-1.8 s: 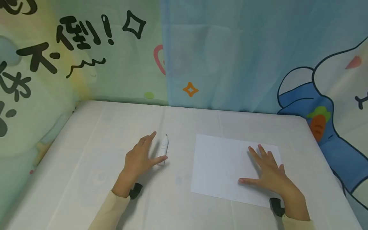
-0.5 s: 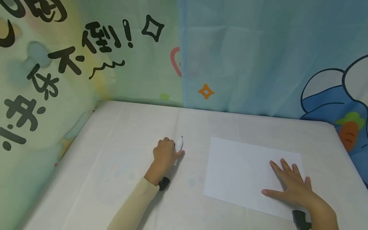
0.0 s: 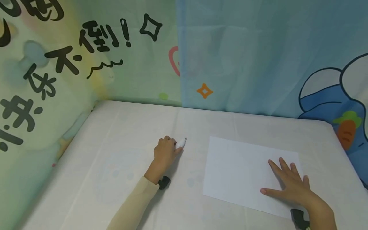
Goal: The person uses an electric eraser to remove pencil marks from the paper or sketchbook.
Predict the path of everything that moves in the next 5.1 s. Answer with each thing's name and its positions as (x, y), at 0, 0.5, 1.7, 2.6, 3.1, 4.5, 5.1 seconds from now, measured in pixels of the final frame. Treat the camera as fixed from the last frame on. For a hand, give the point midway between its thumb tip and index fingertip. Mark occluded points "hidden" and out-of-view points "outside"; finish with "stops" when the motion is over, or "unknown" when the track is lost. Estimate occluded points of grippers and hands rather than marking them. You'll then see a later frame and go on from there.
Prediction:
white electric eraser: (179, 145) (182, 146) (189, 148) (198, 148) (201, 145) (214, 141) (219, 140)
left hand: (191, 145) (193, 145) (205, 148) (214, 147) (217, 146) (230, 142) (234, 142)

